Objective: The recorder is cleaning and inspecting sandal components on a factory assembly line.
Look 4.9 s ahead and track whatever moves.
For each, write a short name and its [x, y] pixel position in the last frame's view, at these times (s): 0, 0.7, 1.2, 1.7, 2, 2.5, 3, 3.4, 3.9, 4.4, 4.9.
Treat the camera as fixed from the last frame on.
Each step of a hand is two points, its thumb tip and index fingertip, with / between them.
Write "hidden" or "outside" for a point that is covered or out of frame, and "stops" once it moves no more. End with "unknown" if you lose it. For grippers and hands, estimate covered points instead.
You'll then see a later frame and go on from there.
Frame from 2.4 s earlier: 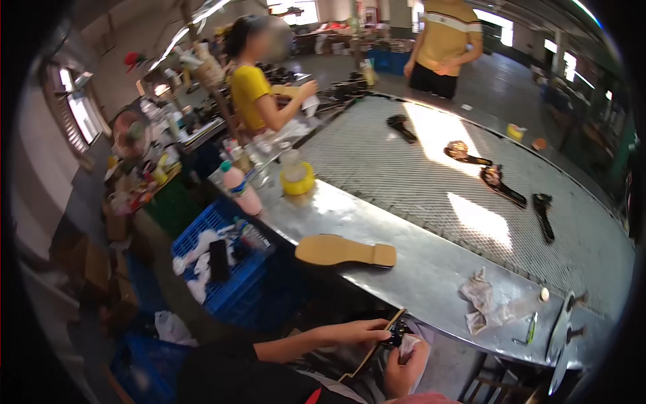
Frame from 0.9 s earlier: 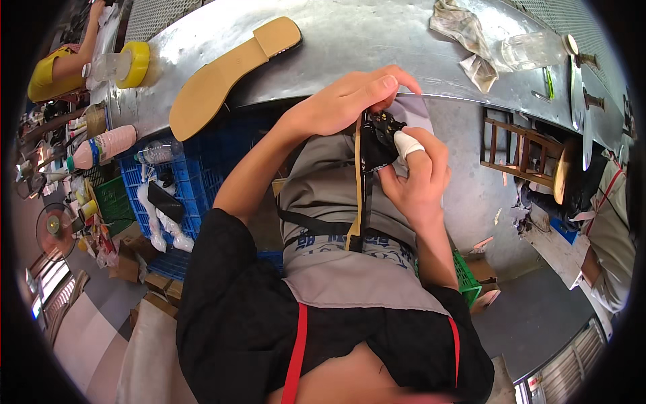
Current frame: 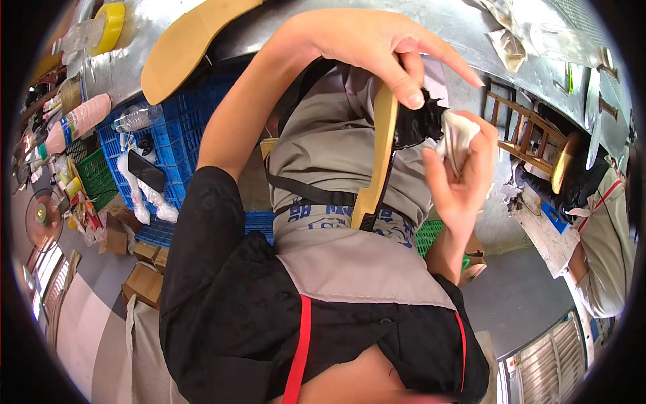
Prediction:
white wiping cloth: [457, 136] [421, 140] [417, 108] [424, 124] [420, 114] [415, 117] [418, 112] [420, 127] [479, 181] [468, 153] [433, 161]
left hand: [417, 109]/[470, 86] [438, 65]/[478, 66] [418, 39]/[461, 28] [420, 50]/[467, 21] [412, 47]/[463, 20] [409, 46]/[465, 27] [415, 50]/[459, 23] [410, 59]/[455, 29] [399, 39]/[456, 15] [428, 35]/[453, 40] [430, 28]/[454, 31]
right hand: [428, 150]/[453, 119] [427, 172]/[418, 151] [422, 155]/[415, 123] [427, 169]/[421, 140] [425, 162]/[419, 138] [418, 161]/[413, 135] [421, 152]/[416, 129] [431, 172]/[423, 146] [487, 185]/[482, 194] [465, 165]/[457, 148] [448, 168]/[428, 153]

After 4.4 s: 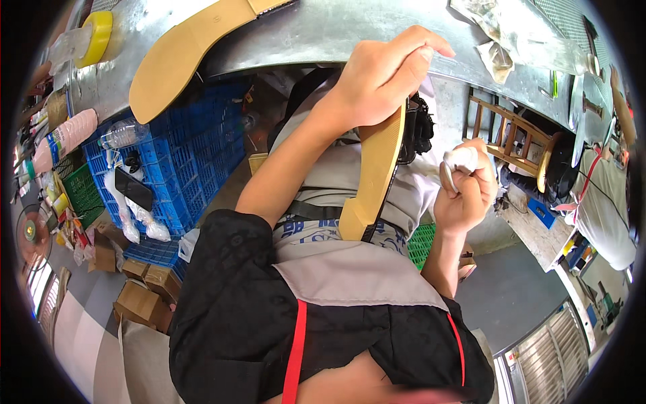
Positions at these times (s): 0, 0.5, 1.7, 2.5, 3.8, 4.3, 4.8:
black flower sandal with tan sole: [382, 157] [375, 146] [337, 41] hidden hidden hidden hidden
black flower sandal with tan sole: [194, 42] [194, 42] [194, 42] [204, 39] [241, 20] [265, 17] outside
white wiping cloth: [459, 164] [425, 173] [393, 183] [606, 77] [570, 47] [404, 3] hidden
left hand: [422, 51]/[444, 55] [423, 44]/[445, 45] outside [140, 114]/[126, 107] [153, 40]/[161, 35] outside outside
right hand: [456, 175]/[449, 159] [439, 179]/[421, 166] [423, 125]/[382, 123] [592, 66]/[605, 77] [555, 33]/[573, 46] [384, 16]/[401, 3] unknown

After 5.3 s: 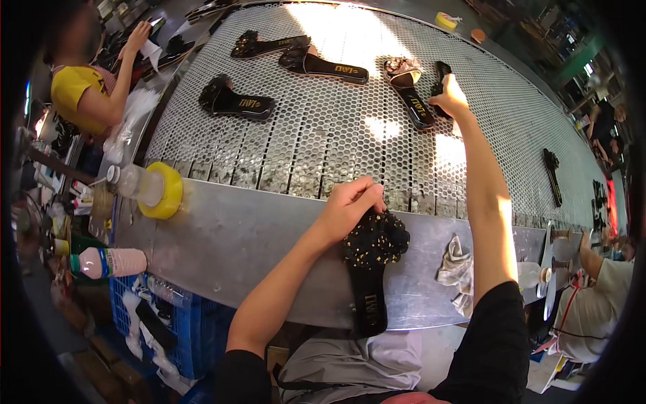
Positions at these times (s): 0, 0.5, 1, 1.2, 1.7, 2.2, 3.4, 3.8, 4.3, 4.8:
black flower sandal with tan sole: [369, 271] [369, 261] [378, 286] stops
black flower sandal with tan sole: [441, 89] [485, 181] [449, 334] [439, 353] [416, 367] [371, 386] [388, 393] [387, 374] [391, 375] [382, 371]
white wiping cloth: [444, 81] [529, 201] [485, 346] [480, 353] [458, 356] [413, 370] [440, 327] [470, 330] [487, 324] [546, 257]
left hand: [377, 186]/[377, 205] [387, 194]/[386, 202] [451, 325]/[448, 276] [458, 362]/[450, 300] [437, 379]/[430, 328] [369, 368]/[373, 354] [406, 357]/[405, 346] [406, 336]/[404, 325] [405, 336]/[399, 326] [378, 347]/[376, 338]
right hand: [432, 101]/[446, 82] [493, 219]/[518, 191] [461, 376]/[479, 334] [462, 379]/[477, 341] [444, 384]/[448, 357] [412, 392]/[406, 368] [442, 328]/[442, 320] [474, 329]/[472, 326] [485, 323]/[488, 318] [533, 259]/[544, 256]

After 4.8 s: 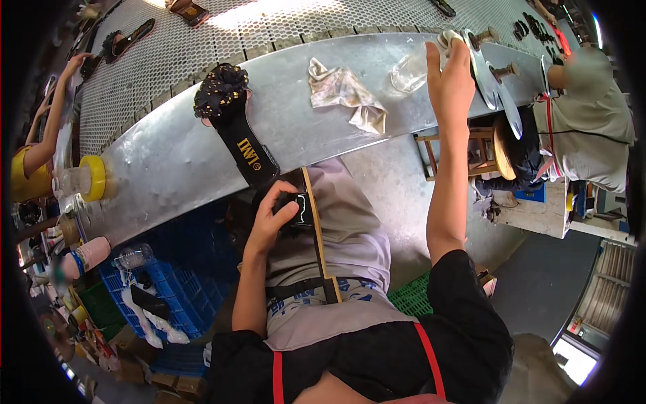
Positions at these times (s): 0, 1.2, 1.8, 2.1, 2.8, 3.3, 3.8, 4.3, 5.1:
black flower sandal with tan sole: [315, 232] [320, 228] [316, 236] [315, 235] [309, 233] [310, 232] [312, 232] [322, 250] [320, 238]
white wiping cloth: [449, 40] [456, 41] [325, 221] [319, 223] [311, 207] [309, 201] [313, 202] [359, 229] [345, 235]
left hand: [296, 205]/[295, 198] [311, 195]/[305, 195] [307, 206]/[301, 201] [302, 206]/[301, 203] [296, 203]/[303, 201] [290, 197]/[305, 199] [283, 194]/[309, 199] [334, 192]/[328, 193] [313, 187]/[319, 189]
right hand: [431, 46]/[448, 41] [434, 45]/[456, 35] [341, 238]/[322, 219] [336, 243]/[316, 220] [328, 238]/[313, 216] [327, 237]/[311, 212] [332, 232]/[315, 210] [359, 240]/[351, 221] [349, 247]/[341, 228]

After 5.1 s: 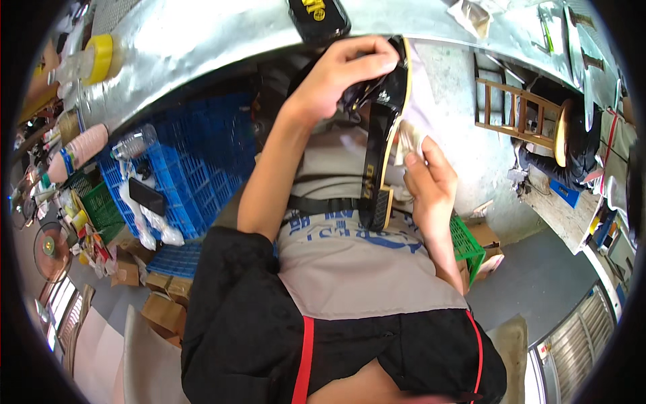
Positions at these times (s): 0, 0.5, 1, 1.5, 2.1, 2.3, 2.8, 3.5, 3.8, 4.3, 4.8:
black flower sandal with tan sole: [384, 131] [382, 124] [377, 121] [377, 122] [377, 125] [375, 124] [374, 124] [377, 121] [388, 127] [389, 116] [380, 115]
white wiping cloth: [409, 139] [403, 102] [395, 86] [394, 95] [401, 83] [395, 97] [371, 124] [395, 75] [409, 89] [421, 112] [455, 99]
left hand: [393, 62]/[397, 68] [387, 83]/[381, 85] [373, 75]/[378, 85] [373, 74]/[373, 86] [376, 82]/[376, 88] [374, 79]/[376, 84] [366, 73]/[367, 84] [373, 79]/[381, 80] [387, 86]/[400, 81] [386, 78]/[400, 76] [305, 92]/[288, 57]
right hand: [411, 157]/[404, 129] [414, 127]/[402, 97] [402, 134]/[388, 89] [408, 132]/[390, 91] [416, 142]/[398, 93] [404, 138]/[391, 91] [394, 153]/[377, 124] [407, 104]/[400, 85] [425, 121]/[404, 92] [421, 129]/[406, 109] [466, 107]/[450, 97]

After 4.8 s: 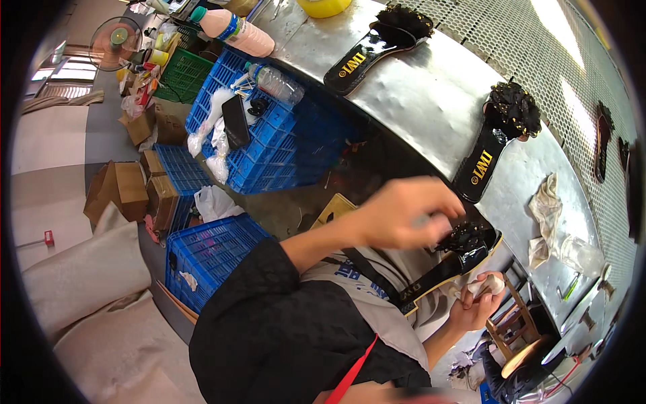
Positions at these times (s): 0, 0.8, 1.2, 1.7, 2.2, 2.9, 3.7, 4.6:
white wiping cloth: [487, 287] [481, 295] [490, 313] [597, 297] [606, 274] [604, 287] [512, 263] [513, 275]
black flower sandal with tan sole: [376, 48] [383, 47] [398, 49] [393, 71] stops
black flower sandal with tan sole: hidden hidden hidden hidden hidden [434, 102] [434, 102] [458, 75]
left hand: [436, 221]/[448, 192] [368, 84]/[348, 48] [374, 85]/[357, 51] [396, 166]/[412, 167] [442, 219]/[456, 220] [462, 252]/[473, 233] [399, 125]/[393, 101] [434, 116]/[439, 83]
right hand: [489, 296]/[485, 283] [488, 302]/[487, 291] [491, 330]/[491, 313] [595, 283]/[598, 294] [601, 254]/[606, 265] [608, 278]/[604, 283] [505, 260]/[513, 252] [513, 273]/[513, 271]

